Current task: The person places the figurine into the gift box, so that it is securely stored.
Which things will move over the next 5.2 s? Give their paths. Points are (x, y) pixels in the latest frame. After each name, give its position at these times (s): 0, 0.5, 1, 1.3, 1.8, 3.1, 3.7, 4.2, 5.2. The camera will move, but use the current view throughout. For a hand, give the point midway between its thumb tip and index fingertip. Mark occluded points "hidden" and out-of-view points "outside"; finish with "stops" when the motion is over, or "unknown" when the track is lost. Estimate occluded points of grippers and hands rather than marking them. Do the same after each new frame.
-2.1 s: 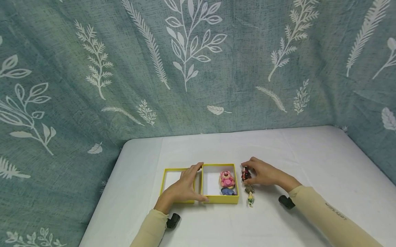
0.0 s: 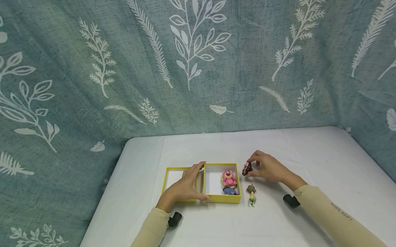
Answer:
black and red figurine: (247, 169) (241, 165) (230, 168) (222, 174) (216, 178) (210, 178) stops
right hand: (250, 168) (244, 164) (233, 166) (224, 172) (218, 175) (213, 176) (214, 177) (213, 178) (215, 176)

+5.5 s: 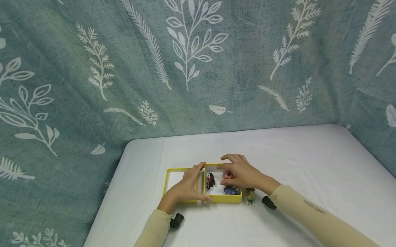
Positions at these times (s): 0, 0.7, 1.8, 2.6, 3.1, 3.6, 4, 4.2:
yellow and green figurine: (250, 196) (250, 196) (250, 192) (251, 193) (252, 189) (250, 188) stops
right hand: (222, 174) (256, 180) (249, 190) (249, 192) (251, 188) (249, 185) stops

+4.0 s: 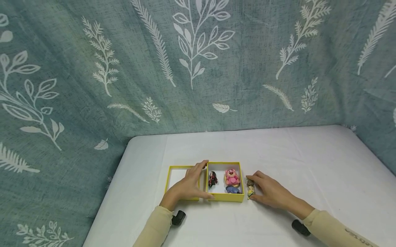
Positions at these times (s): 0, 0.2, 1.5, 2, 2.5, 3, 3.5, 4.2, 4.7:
yellow and green figurine: (251, 189) (250, 188) (253, 177) (245, 170) (237, 170) (226, 173) (219, 175) (217, 180) (215, 184)
right hand: (250, 185) (251, 185) (253, 176) (246, 169) (238, 169) (227, 172) (221, 172) (218, 178) (216, 182)

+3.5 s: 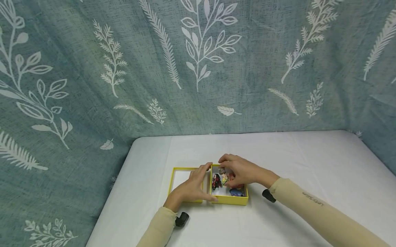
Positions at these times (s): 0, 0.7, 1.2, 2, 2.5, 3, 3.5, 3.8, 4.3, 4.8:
yellow and green figurine: (223, 177) (220, 182) (219, 186) (219, 188) (221, 190) (221, 192) stops
right hand: (225, 174) (222, 180) (220, 185) (222, 188) (223, 190) (223, 190) (224, 190) (224, 189) (226, 187) (228, 189)

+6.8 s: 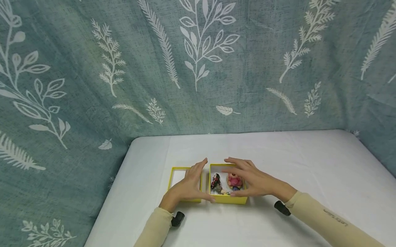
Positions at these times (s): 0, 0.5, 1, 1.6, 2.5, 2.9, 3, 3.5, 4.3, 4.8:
yellow gift box lid: (185, 185) (185, 185) (185, 185) (184, 184) (182, 182) (183, 177) (184, 173) (204, 166) (221, 169) (227, 157)
left hand: (215, 176) (187, 172) (176, 181) (177, 183) (177, 182) (178, 175) (179, 173) (197, 167) (213, 169) (216, 161)
right hand: (229, 180) (204, 184) (200, 184) (201, 183) (202, 190) (202, 182) (204, 177) (223, 167) (239, 171) (245, 157)

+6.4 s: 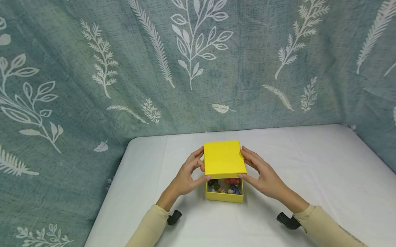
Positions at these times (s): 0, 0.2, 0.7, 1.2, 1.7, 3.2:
yellow gift box lid: (224, 159) (225, 162) (225, 173) (224, 175) (223, 172) (224, 168)
left hand: (211, 172) (213, 171) (215, 179) (216, 180) (216, 177) (216, 173)
right hand: (242, 162) (241, 168) (241, 181) (240, 182) (239, 179) (239, 174)

